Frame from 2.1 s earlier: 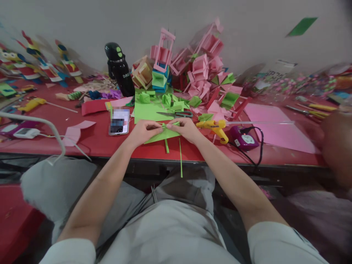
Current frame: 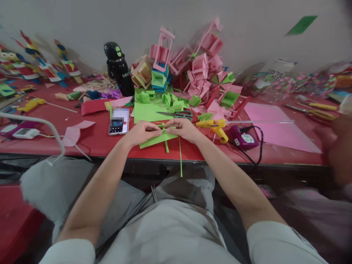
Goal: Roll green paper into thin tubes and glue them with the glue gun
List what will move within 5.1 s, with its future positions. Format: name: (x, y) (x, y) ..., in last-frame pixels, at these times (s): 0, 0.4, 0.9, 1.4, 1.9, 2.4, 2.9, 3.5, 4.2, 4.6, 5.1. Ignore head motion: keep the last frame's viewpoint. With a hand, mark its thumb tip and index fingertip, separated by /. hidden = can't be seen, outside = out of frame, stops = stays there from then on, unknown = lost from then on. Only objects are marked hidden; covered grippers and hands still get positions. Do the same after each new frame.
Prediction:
small rectangular piece of green paper: (160, 136) (159, 137) (160, 137) (159, 137) (159, 139) (159, 147) (160, 127) (158, 121) (167, 138) stops
left hand: (164, 133)/(163, 135) (161, 134)/(160, 136) (165, 132)/(163, 135) (164, 132)/(163, 134) (165, 132)/(162, 136) (168, 134)/(164, 139) (157, 116)/(156, 120) (152, 121)/(147, 115) (163, 141)/(159, 138) (163, 145)/(165, 145) (164, 145)/(166, 146)
right hand: (165, 132)/(164, 129) (166, 128)/(165, 130) (165, 129)/(164, 131) (164, 129)/(164, 130) (164, 130)/(164, 130) (164, 132)/(163, 131) (169, 121)/(173, 111) (164, 133)/(164, 131) (176, 144)/(173, 144) (172, 145)/(170, 145) (171, 145)/(170, 146)

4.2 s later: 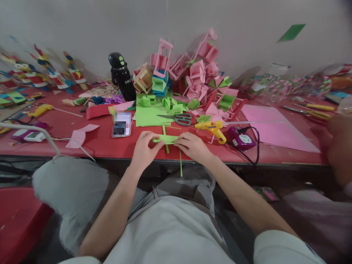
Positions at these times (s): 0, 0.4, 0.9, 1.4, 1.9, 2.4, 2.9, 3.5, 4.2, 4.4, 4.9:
left hand: (163, 142)/(159, 139) (163, 146)/(165, 146) (164, 146)/(166, 147) (164, 147)/(167, 149) (161, 147)/(163, 148) (162, 147)/(164, 147) (160, 142)/(162, 143) stops

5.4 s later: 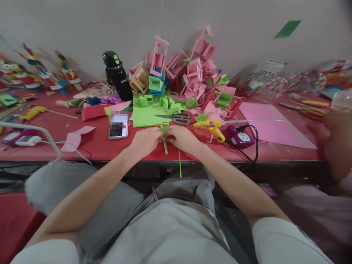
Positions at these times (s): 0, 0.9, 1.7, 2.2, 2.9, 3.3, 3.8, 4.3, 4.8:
small rectangular piece of green paper: (165, 132) (164, 133) (165, 131) (164, 133) (164, 132) (163, 133) (164, 133) (169, 139) (180, 140)
left hand: (158, 139)/(158, 141) (156, 139)/(158, 142) (157, 139)/(159, 140) (157, 139)/(159, 140) (156, 139)/(159, 141) (156, 139)/(159, 140) (155, 140)/(160, 140) (163, 141)/(167, 139) (171, 143)/(173, 144)
right hand: (168, 139)/(165, 140) (166, 138)/(166, 140) (168, 138)/(166, 138) (168, 138)/(167, 140) (167, 137)/(166, 139) (167, 138)/(165, 137) (169, 137)/(167, 139) (173, 141)/(173, 142) (189, 144)/(186, 144)

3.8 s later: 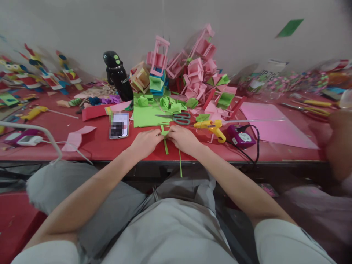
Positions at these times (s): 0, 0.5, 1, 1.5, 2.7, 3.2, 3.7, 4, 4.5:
small rectangular piece of green paper: (165, 133) (169, 139) (181, 140) (181, 139) (187, 140) stops
left hand: (155, 140)/(160, 140) (164, 141)/(168, 139) (171, 143)/(174, 144) (176, 144)/(175, 145) (176, 156)/(177, 148) (176, 157)/(178, 146) (181, 158)/(180, 148) (182, 158)/(184, 146) (185, 160)/(184, 147)
right hand: (170, 137)/(167, 139) (174, 141)/(173, 142) (189, 144)/(187, 144) (186, 144)/(184, 146) (186, 155)/(180, 146) (185, 156)/(179, 145) (185, 156)/(182, 147) (185, 157)/(182, 147) (193, 161)/(193, 146)

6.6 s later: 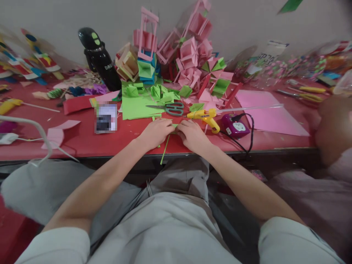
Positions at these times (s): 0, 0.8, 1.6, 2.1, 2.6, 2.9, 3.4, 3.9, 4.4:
left hand: (167, 131)/(170, 133) (175, 143)/(173, 138) (167, 137)/(173, 136) (164, 132)/(175, 128) (165, 130)/(172, 131) (168, 137)/(173, 135) (166, 132)/(172, 133) (168, 132)/(172, 132) (167, 131)/(169, 132)
right hand: (181, 132)/(177, 134) (182, 145)/(176, 136) (183, 136)/(178, 136) (183, 133)/(179, 134) (183, 134)/(177, 133) (181, 140)/(176, 135) (178, 138)/(176, 134) (178, 138)/(176, 133) (180, 140)/(173, 131)

